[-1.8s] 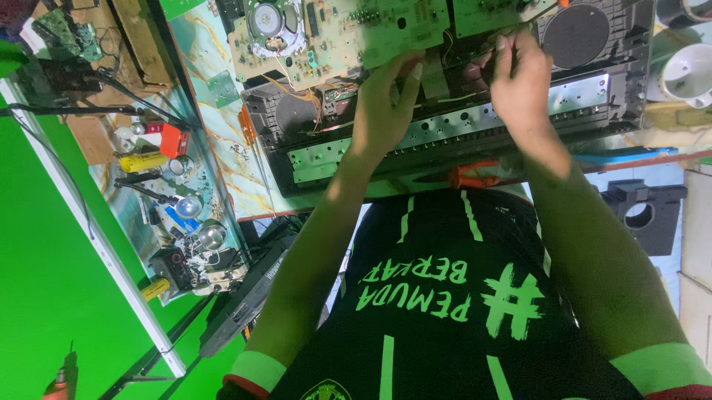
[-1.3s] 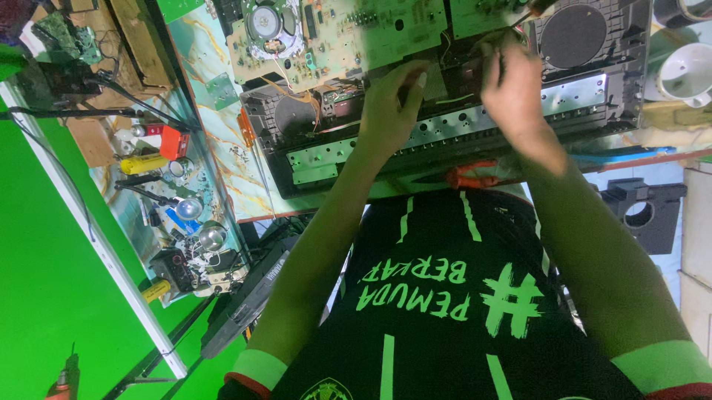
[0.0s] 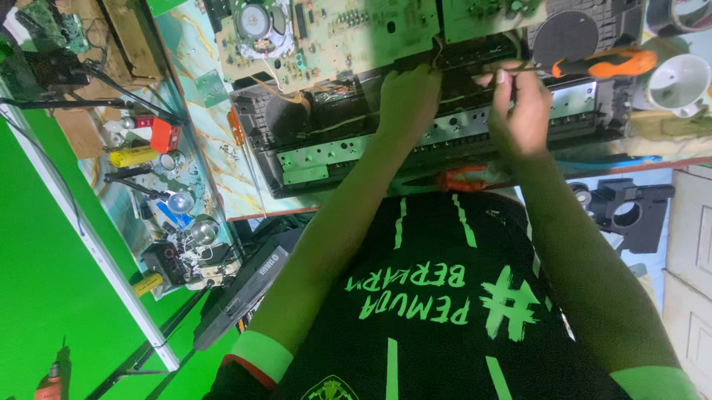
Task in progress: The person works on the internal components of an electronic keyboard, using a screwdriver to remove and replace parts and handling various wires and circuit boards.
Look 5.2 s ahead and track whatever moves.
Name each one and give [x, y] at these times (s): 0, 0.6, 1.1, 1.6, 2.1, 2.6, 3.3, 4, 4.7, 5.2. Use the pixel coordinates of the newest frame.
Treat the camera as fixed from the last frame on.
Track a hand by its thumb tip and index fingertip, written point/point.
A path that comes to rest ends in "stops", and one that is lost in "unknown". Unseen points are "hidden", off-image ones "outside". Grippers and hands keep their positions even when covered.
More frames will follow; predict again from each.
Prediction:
orange and black screwdriver: [567, 69] [537, 62] [526, 67] [527, 81] [525, 79] [527, 79] [458, 69] [455, 59] [481, 67] [490, 41]
left hand: [434, 86]/[432, 88] [416, 90]/[418, 77] [420, 86]/[419, 73] [412, 96]/[403, 87] [422, 111]/[413, 85] [420, 113]/[414, 86] [451, 86]/[450, 61] [462, 79]/[469, 59] [486, 83]/[478, 57] [489, 74]/[481, 39]
right hand: [504, 72]/[497, 73] [477, 76]/[471, 69] [469, 83]/[463, 75] [467, 83]/[463, 70] [466, 86]/[463, 78] [468, 86]/[463, 77] [453, 91]/[450, 85] [458, 81]/[474, 88] [468, 106]/[490, 43] [482, 55]/[500, 41]

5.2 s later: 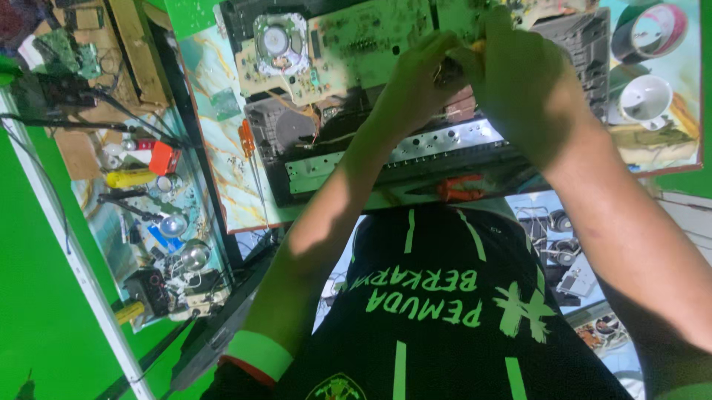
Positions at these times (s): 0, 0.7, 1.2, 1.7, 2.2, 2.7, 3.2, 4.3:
orange and black screwdriver: [473, 49] [468, 67] [481, 70] [506, 64] [509, 61] [509, 65] [501, 71] [506, 69]
left hand: [473, 83]/[465, 52] [471, 85]/[467, 75] [483, 87]/[471, 28] [436, 90]/[429, 58] [424, 100]/[422, 81] [424, 100]/[421, 79] [424, 101]/[421, 80] [421, 107]/[419, 89]
right hand: [468, 55]/[482, 42] [493, 88]/[478, 57] [465, 99]/[460, 90] [475, 85]/[475, 84] [484, 85]/[475, 78] [475, 84]/[476, 85] [478, 90]/[472, 86] [484, 89]/[473, 83]

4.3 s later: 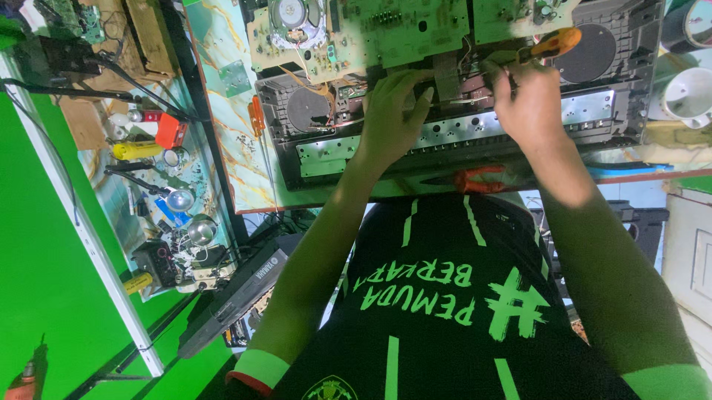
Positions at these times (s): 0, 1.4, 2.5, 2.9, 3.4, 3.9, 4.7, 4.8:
orange and black screwdriver: [528, 52] [532, 61] [551, 16] [532, 31] [485, 22] [523, 8] [528, 34] [537, 24]
left hand: [430, 93]/[429, 72] [453, 96]/[449, 69] [432, 79]/[425, 54] [428, 81]/[423, 54] [429, 84]/[422, 56] [427, 85]/[419, 55] stops
right hand: [502, 73]/[490, 67] [474, 81]/[474, 80] [456, 59]/[454, 55] [449, 67]/[450, 67] [444, 65]/[443, 68] [454, 57]/[452, 55] [451, 67]/[447, 68] [457, 63]/[450, 63]

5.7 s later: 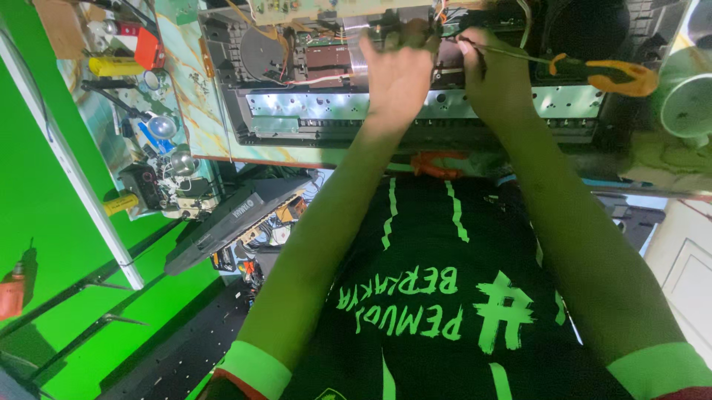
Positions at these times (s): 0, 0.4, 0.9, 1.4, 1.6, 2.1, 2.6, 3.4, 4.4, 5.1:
orange and black screwdriver: [565, 66] [574, 79] [508, 117] [426, 127] [431, 145] [437, 161] stops
orange-handled pliers: [428, 164] [428, 164] [428, 164] [428, 164] [453, 161] [491, 197] [514, 213] [494, 102] [481, 74] [476, 75]
left hand: [418, 61]/[421, 62] [420, 60]/[431, 47] [438, 189]/[437, 140] [383, 169]/[386, 161] [387, 166]/[390, 157] [391, 147]/[393, 138] [421, 143]/[424, 130] [465, 106]/[473, 93] [457, 87]/[474, 79] [454, 85]/[472, 79]
right hand: [465, 45]/[462, 39] [470, 48]/[469, 41] [449, 172]/[447, 165] [453, 171]/[468, 144] [459, 164]/[476, 138] [507, 187]/[513, 173] [513, 210]/[523, 199] [499, 96]/[510, 59] [480, 77]/[490, 50] [478, 74]/[485, 50]

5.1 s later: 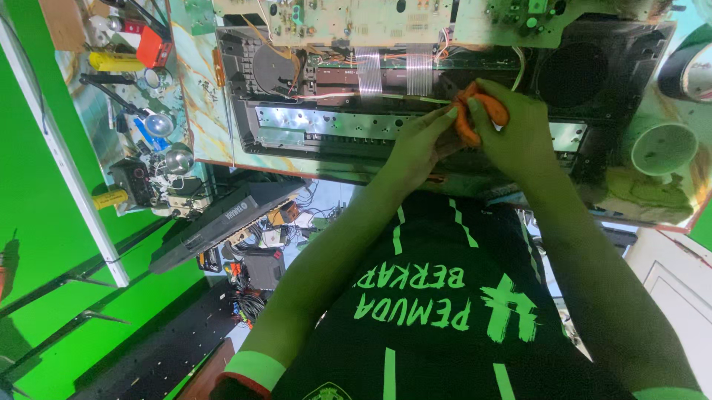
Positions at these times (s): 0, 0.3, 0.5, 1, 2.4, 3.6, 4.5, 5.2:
orange-handled pliers: [469, 104] [466, 106] [464, 105] [459, 110] [462, 195] [449, 203] stops
left hand: [448, 111]/[465, 107] [445, 112]/[462, 108] [448, 114]/[463, 111] [447, 115]/[464, 112] [415, 193]/[411, 176] [415, 199]/[418, 165] [401, 196]/[413, 175] [412, 193]/[410, 173]
right hand: [470, 104]/[478, 82] [460, 113]/[477, 81] [452, 148]/[478, 92] [453, 139]/[483, 87] [461, 185]/[459, 154] [472, 178]/[471, 156] [471, 207]/[469, 182] [465, 192]/[469, 177]

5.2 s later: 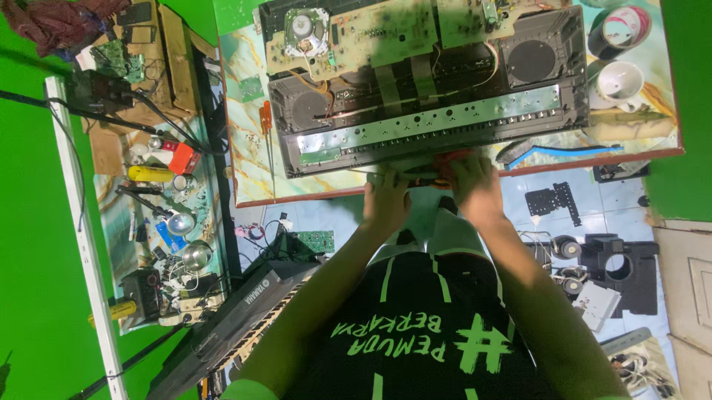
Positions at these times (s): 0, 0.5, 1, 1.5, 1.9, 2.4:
left hand: [409, 199]/[403, 181] [405, 148]/[400, 139] [394, 125]/[390, 111] [395, 129]/[395, 112] [395, 136]/[395, 113] [388, 135]/[390, 114]
right hand: [453, 181]/[452, 166] [446, 108]/[448, 100] [422, 102]/[423, 98] [428, 107]/[429, 100] [427, 112]/[429, 101] [422, 106]/[423, 97]

